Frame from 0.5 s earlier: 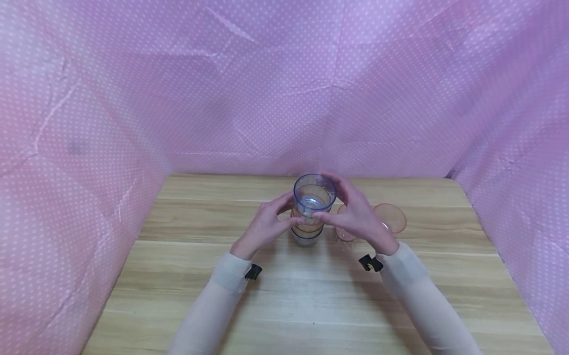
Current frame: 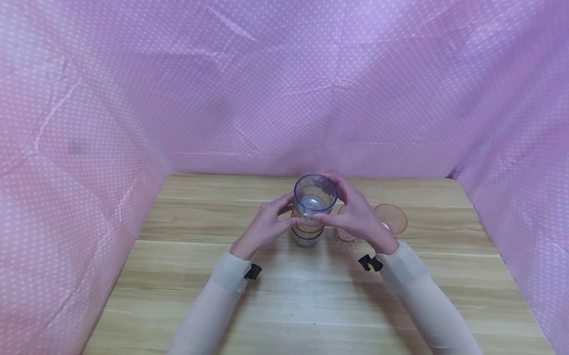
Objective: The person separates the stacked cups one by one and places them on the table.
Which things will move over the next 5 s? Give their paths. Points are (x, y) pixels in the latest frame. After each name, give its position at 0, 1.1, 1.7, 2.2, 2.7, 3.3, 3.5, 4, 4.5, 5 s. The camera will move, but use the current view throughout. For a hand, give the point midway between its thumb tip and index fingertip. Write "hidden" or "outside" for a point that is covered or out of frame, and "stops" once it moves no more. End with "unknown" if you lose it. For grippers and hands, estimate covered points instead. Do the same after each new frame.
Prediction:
blue transparent cup: (314, 199) (313, 200) (314, 201) (314, 199) (315, 199) (319, 194) (322, 192) (327, 188) (339, 187) (354, 188)
right hand: (315, 197) (316, 198) (315, 196) (315, 195) (317, 197) (320, 193) (323, 191) (329, 188) (339, 187) (355, 188)

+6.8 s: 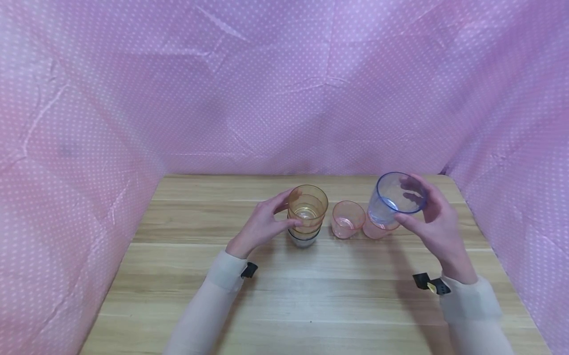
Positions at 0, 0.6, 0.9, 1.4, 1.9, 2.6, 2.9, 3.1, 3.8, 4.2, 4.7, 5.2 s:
blue transparent cup: (397, 197) (416, 202) (427, 203) (432, 205) (433, 205) (431, 208) (427, 211) (425, 212) (419, 215) stops
right hand: (403, 197) (422, 202) (434, 203) (441, 206) (441, 208) (438, 210) (435, 212) (431, 213) (424, 216) (425, 218) (432, 215) (442, 208)

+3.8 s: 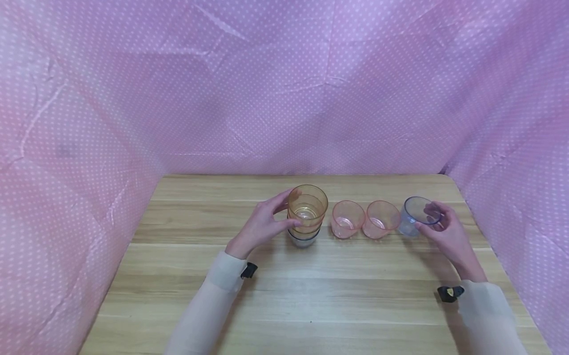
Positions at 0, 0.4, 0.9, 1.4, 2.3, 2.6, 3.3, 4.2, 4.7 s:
right hand: (424, 215) (425, 217) (432, 215) (442, 207) (390, 211) (364, 214) (319, 209) (312, 205) (311, 205)

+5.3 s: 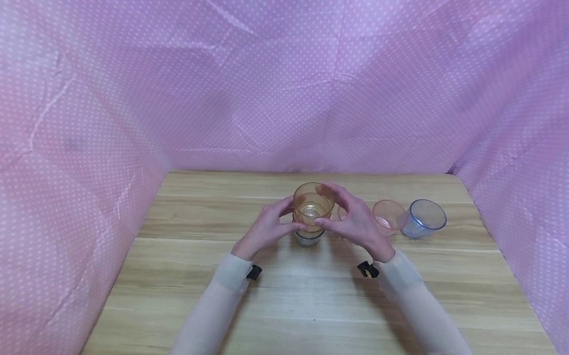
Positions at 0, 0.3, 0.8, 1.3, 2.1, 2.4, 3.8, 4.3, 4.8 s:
yellow transparent cup: (313, 204) (313, 204) (314, 203) (315, 202) (317, 199) (319, 198) (353, 200) (369, 205) (390, 212)
right hand: (317, 203) (316, 203) (317, 202) (320, 201) (323, 197) (325, 197) (359, 202) (376, 209) (397, 217)

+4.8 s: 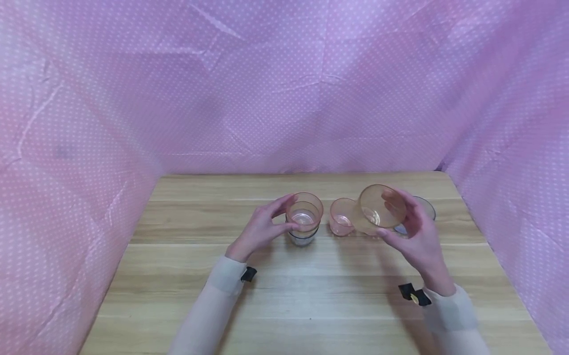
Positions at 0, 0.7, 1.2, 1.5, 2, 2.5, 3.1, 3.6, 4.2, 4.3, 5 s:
yellow transparent cup: (380, 209) (398, 218) (408, 228) (414, 233) (423, 240) (427, 244) stops
right hand: (386, 213) (405, 223) (415, 232) (422, 237) (431, 244) (436, 246) (440, 249) (448, 249) (442, 233) (434, 229) (363, 214)

